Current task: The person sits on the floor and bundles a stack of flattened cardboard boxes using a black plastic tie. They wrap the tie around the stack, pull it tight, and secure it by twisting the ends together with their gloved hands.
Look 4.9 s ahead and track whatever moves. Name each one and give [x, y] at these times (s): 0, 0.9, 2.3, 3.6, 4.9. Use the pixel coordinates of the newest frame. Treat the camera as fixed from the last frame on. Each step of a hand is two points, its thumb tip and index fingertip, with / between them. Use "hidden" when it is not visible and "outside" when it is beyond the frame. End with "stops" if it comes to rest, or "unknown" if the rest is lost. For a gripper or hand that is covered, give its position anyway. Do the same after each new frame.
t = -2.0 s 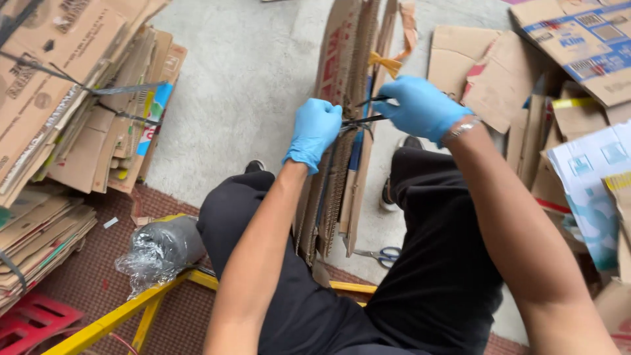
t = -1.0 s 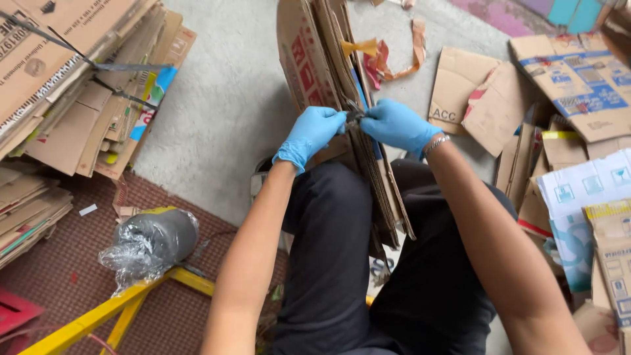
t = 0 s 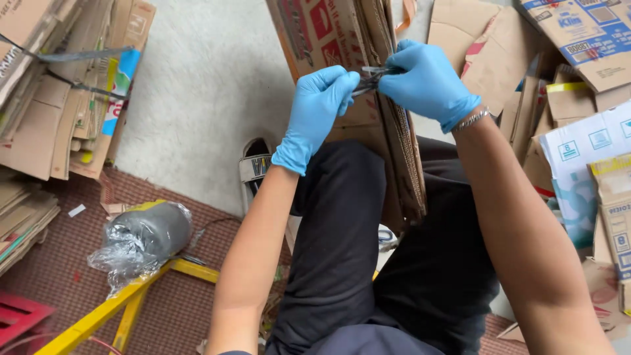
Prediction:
stack of flattened cardboard with red print: [370, 84] [379, 61] [370, 138] [367, 147] [374, 151]
black plastic tie: [368, 79] [380, 46] [367, 105] [357, 122] [369, 123]
left hand: [357, 75]/[342, 102] [362, 58]/[353, 77] [390, 125]/[350, 65] [365, 142]/[361, 128] [373, 147]/[404, 142]
right hand: [390, 77]/[408, 86] [396, 49]/[399, 57] [375, 96]/[388, 115] [356, 93]/[373, 115] [360, 87]/[369, 108]

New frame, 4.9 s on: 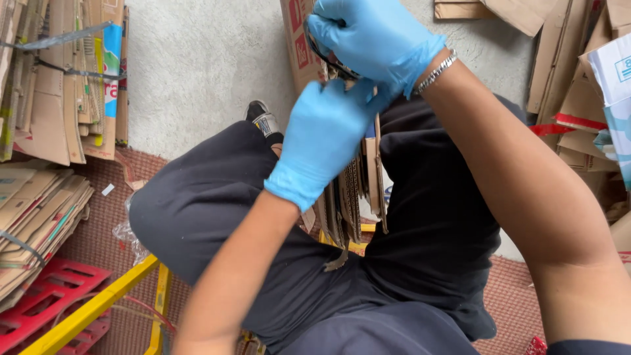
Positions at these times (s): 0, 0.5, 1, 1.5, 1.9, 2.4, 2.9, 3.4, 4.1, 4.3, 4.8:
stack of flattened cardboard with red print: [347, 99] [338, 101] [342, 97] [316, 107] [310, 127] [304, 126] [301, 113] [272, 102] [273, 97] stops
black plastic tie: [335, 65] [316, 60] [327, 69] [293, 58] [303, 102] [296, 90] [293, 97] [252, 97] [277, 89] [278, 97] [272, 96]
left hand: [345, 93]/[378, 83] [342, 81]/[347, 86] [350, 106]/[336, 115] [310, 95]/[297, 102] [290, 92]/[265, 105] [291, 87]/[258, 99] [290, 111]/[261, 123] [287, 120]/[275, 134] [275, 127]/[266, 146] [274, 125]/[265, 144] [255, 127]/[243, 148]
right hand: [319, 22]/[334, 47] [300, 17]/[324, 28] [307, 44]/[313, 48] [316, 110]/[312, 83] [294, 111]/[297, 89] [294, 97]/[299, 91] [249, 68]/[246, 68] [236, 84]/[218, 81] [242, 31]/[253, 42] [244, 24]/[261, 34] [292, 49]/[323, 27]

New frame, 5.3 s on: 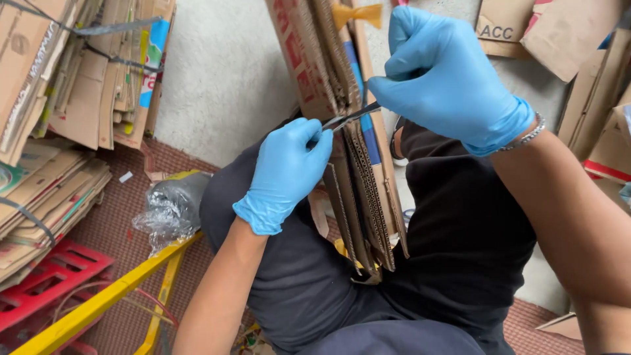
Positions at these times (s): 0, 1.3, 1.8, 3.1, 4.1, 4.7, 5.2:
stack of flattened cardboard with red print: [345, 123] [344, 120] [347, 156] [382, 106] [385, 110] stops
black plastic tie: [345, 119] [352, 117] [363, 150] [395, 96] [394, 46] [381, 73] [454, 79]
left hand: [327, 132]/[305, 154] [339, 122]/[320, 141] [290, 94]/[304, 73] [370, 14]/[385, 44] [351, 99]/[360, 78] [380, 102]/[382, 99] [413, 117]/[437, 87]
right hand: [383, 80]/[422, 92] [377, 117]/[404, 114] [389, 133]/[473, 165] outside [401, 43]/[402, 36] [399, 71]/[400, 68] [490, 16]/outside

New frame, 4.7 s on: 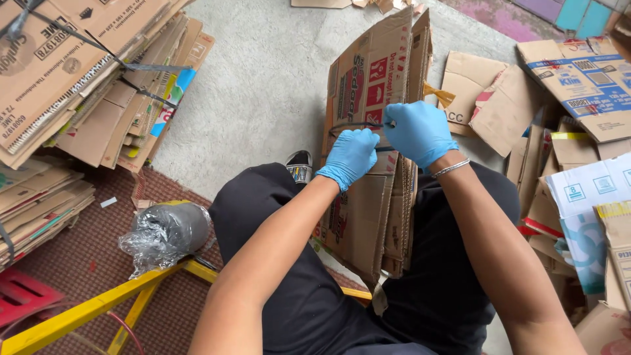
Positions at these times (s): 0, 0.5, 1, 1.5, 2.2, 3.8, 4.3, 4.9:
stack of flattened cardboard with red print: [377, 153] [386, 144] [370, 151] [367, 150] [363, 160] [361, 144] [371, 147] [374, 149]
black plastic tie: [375, 126] [433, 126] [393, 162] [374, 162] [357, 168] [352, 109] [374, 111] [375, 123]
left hand: [371, 151]/[373, 148] [402, 156]/[419, 136] [391, 152]/[375, 165] [369, 164]/[366, 157] [359, 159]/[366, 154] [337, 143]/[341, 153] [385, 115]/[376, 130] [380, 101]/[372, 103]
right hand: [390, 124]/[391, 123] [457, 85]/[459, 77] [433, 149]/[419, 142] [382, 152]/[379, 148] [364, 163]/[362, 152] [374, 110]/[363, 121] [372, 136]/[371, 138] [381, 141]/[384, 137]

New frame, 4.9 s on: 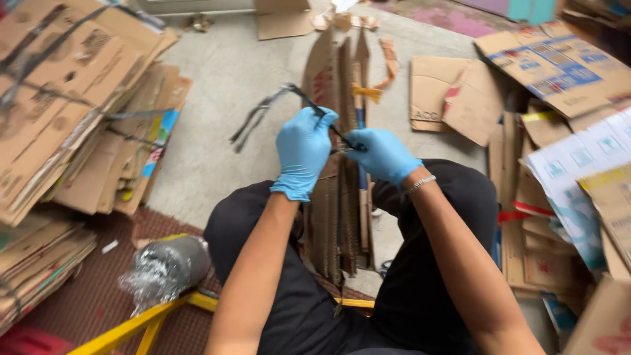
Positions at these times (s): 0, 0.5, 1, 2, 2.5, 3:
stack of flattened cardboard with red print: [340, 158] [333, 161] [333, 163] [328, 166] [316, 170] [318, 164]
black plastic tie: [337, 134] [315, 145] [307, 134] [329, 149] [332, 164] [312, 153]
left hand: [334, 113]/[327, 117] outside outside [315, 148]/[312, 154] [326, 149]/[321, 161] [289, 145]/[291, 154]
right hand: [348, 150]/[351, 145] [341, 153]/[355, 158] [339, 146]/[352, 149] [385, 152]/[379, 145] [511, 176]/[515, 189] [425, 163]/[426, 155]

